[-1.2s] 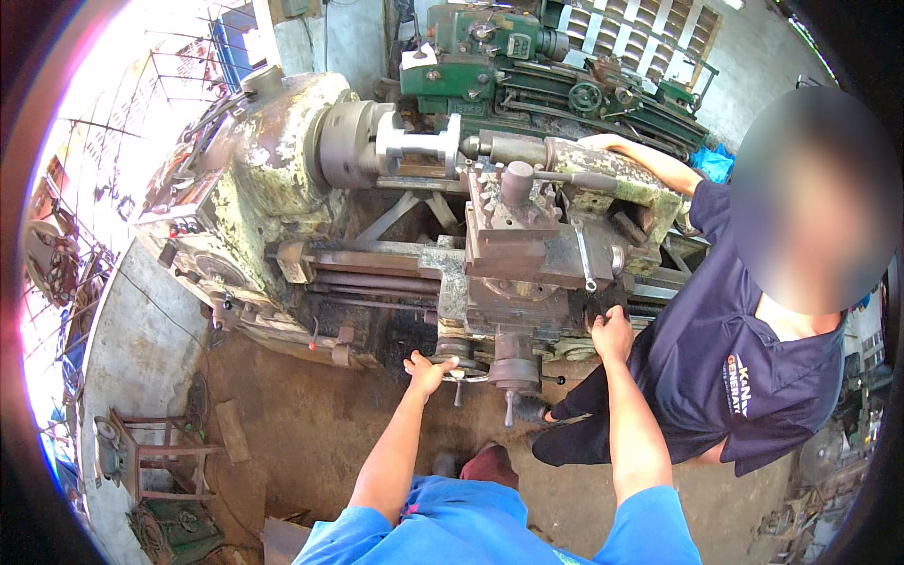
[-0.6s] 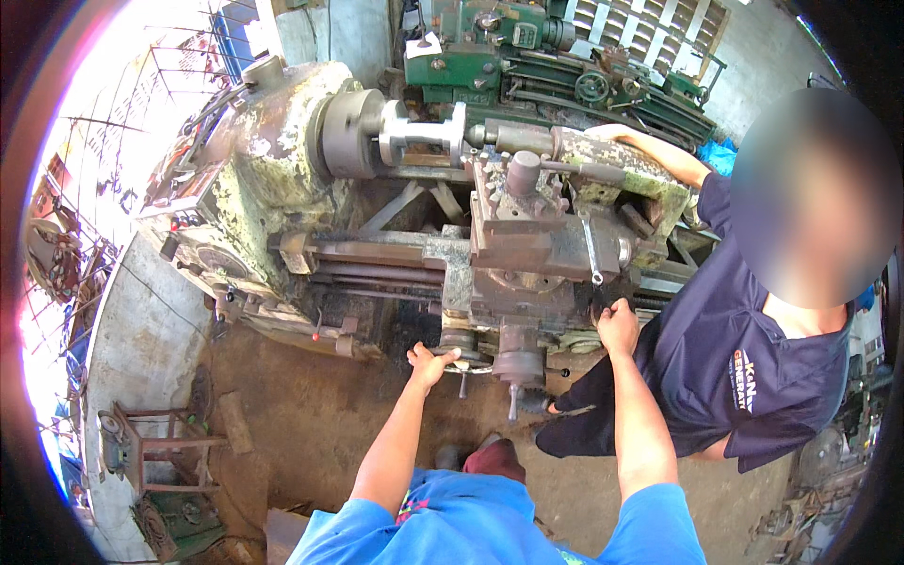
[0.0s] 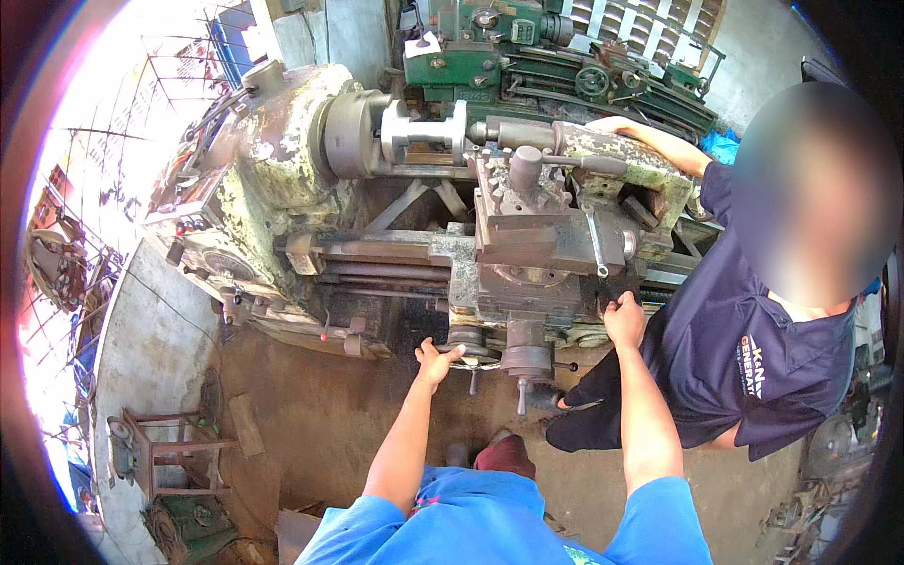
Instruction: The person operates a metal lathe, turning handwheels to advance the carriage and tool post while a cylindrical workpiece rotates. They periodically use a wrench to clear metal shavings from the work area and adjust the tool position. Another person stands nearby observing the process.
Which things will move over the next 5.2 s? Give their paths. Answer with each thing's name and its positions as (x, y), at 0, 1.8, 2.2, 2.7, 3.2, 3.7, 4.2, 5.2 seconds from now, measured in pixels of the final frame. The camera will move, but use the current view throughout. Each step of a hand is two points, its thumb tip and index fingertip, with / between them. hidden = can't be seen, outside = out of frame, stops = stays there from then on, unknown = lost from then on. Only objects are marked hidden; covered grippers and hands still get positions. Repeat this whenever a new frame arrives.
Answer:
left hand: (464, 349)/(426, 340) (439, 357)/(419, 363) (439, 469)/(428, 472) (433, 500)/(424, 500) (428, 489)/(423, 490) (416, 523)/(416, 526) (417, 503)/(414, 503) (416, 506)/(418, 511)

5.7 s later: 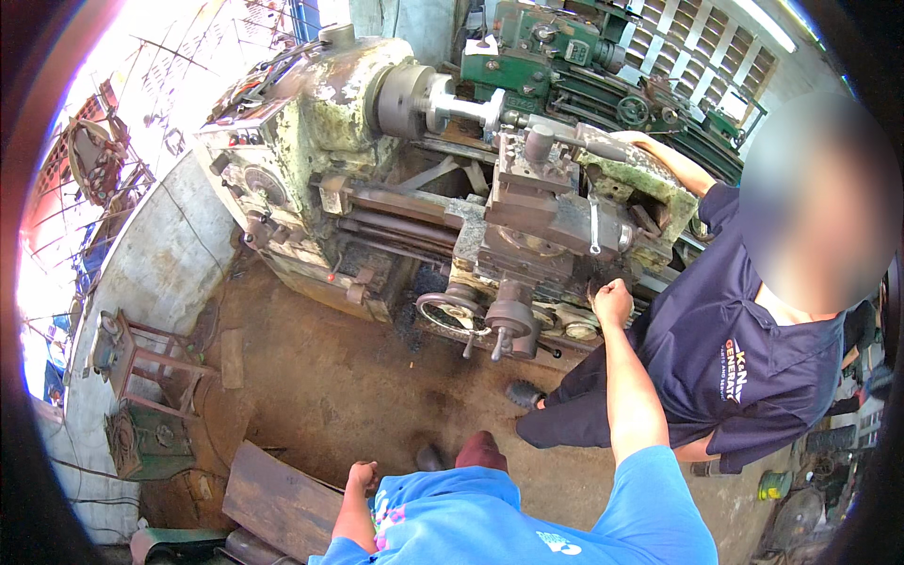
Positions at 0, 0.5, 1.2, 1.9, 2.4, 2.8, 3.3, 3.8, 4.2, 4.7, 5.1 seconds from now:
left hand: (376, 462)/(377, 469) (372, 483)/(373, 492) (384, 494)/(388, 502) (427, 496)/(425, 497) (411, 523)/(417, 528) (398, 512)/(396, 513) (400, 512)/(398, 518) (403, 492)/(402, 499) (404, 494)/(403, 501) (400, 501)/(399, 508) (399, 510)/(399, 512)
right hand: (608, 287)/(610, 289) (608, 287)/(609, 290) (598, 295)/(600, 292) (595, 292)/(599, 290) stops

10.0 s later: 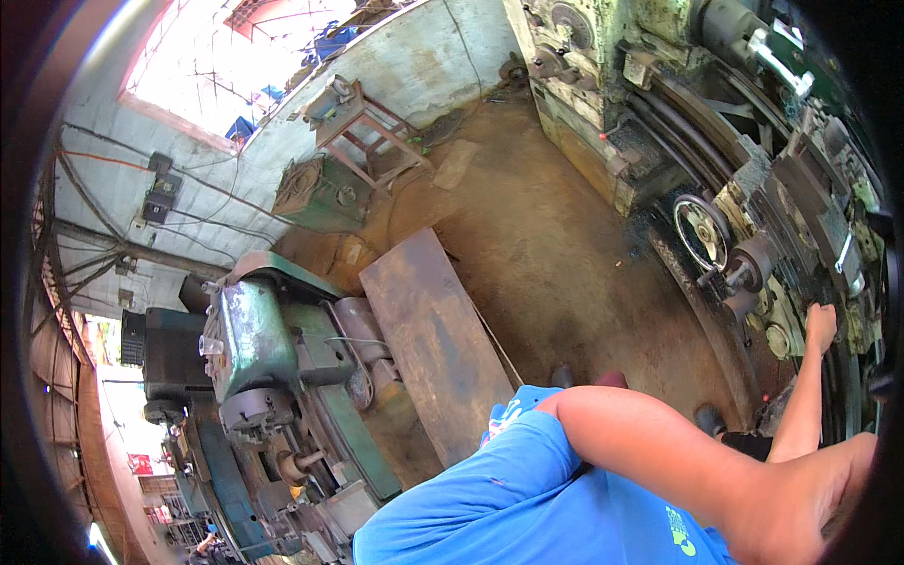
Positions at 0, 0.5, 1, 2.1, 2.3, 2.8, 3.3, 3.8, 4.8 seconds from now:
red-tipped control lever: hidden hidden hidden (814, 318) (808, 338) stops
right hand: (817, 307)/(820, 311) (818, 306)/(821, 311) (817, 308)/(820, 314) (817, 327)/(817, 331) (775, 381)/(771, 376) (731, 350)/(725, 347) (739, 359)/(734, 354) stops

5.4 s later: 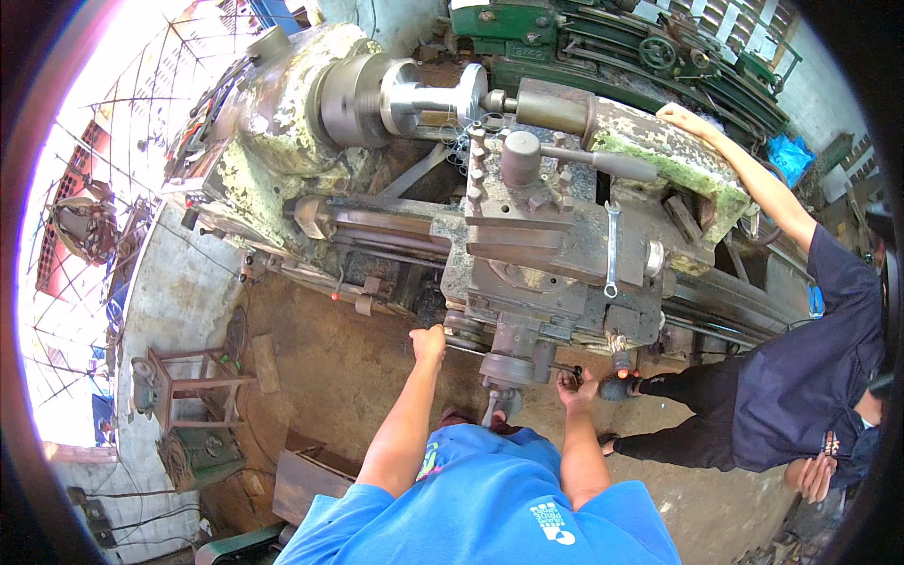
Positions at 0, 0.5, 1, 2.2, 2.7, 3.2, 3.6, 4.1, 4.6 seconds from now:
silver combination wrench: (613, 249) (613, 249) (613, 249) (613, 249) (613, 249) (613, 249) (621, 253) (748, 153) (568, 131)
metal carriage handwheel: (452, 343) (451, 343) (451, 341) (452, 343) (451, 346) (459, 346) (467, 351) stops
left hand: (439, 327)/(426, 333) (438, 327)/(427, 333) (438, 327)/(429, 333) (428, 326)/(426, 330) (501, 374)/(501, 374) (451, 369)/(451, 372) (520, 391)/(516, 399) (515, 387)/(507, 394) (408, 384)/(401, 391)
right hand: (586, 369)/(578, 370) (586, 371)/(578, 370) (634, 373)/(631, 373) (634, 337)/(633, 340) (635, 341)/(636, 345) (652, 319)/(652, 325) (629, 294)/(634, 298) (760, 229)/(755, 219) (609, 121)/(614, 130)

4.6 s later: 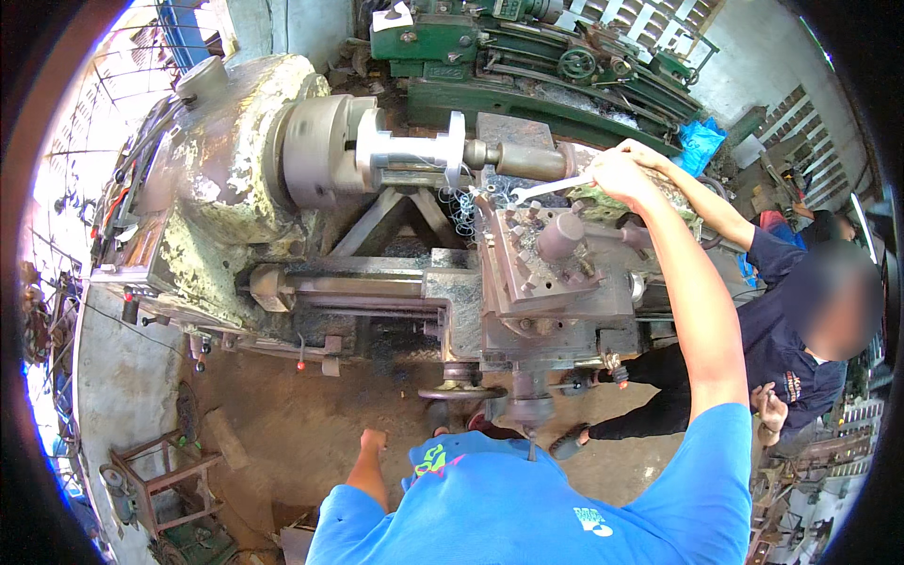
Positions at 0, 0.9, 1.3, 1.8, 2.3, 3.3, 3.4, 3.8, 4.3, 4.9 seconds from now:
silver combination wrench: (557, 185) (545, 110) (589, 136) (628, 294) (619, 325) (450, 232) (450, 239) (451, 276) (455, 353) (606, 287)
left hand: (393, 433)/(387, 441) (412, 420)/(410, 426) (414, 417)/(415, 428) (448, 378)/(450, 384) (445, 390)/(426, 389) (441, 239)/(434, 245) (433, 236)/(427, 239) (381, 255)/(376, 262) (462, 395)/(468, 404) (449, 393)/(456, 402)
right hand: (591, 172)/(594, 178) (588, 110)/(589, 126) (643, 153)/(637, 162) (648, 316)/(640, 317) (595, 365)/(589, 361) (500, 431)/(496, 414) (512, 431)/(509, 414) (564, 417)/(564, 403) (513, 417)/(508, 396) (608, 311)/(608, 311)

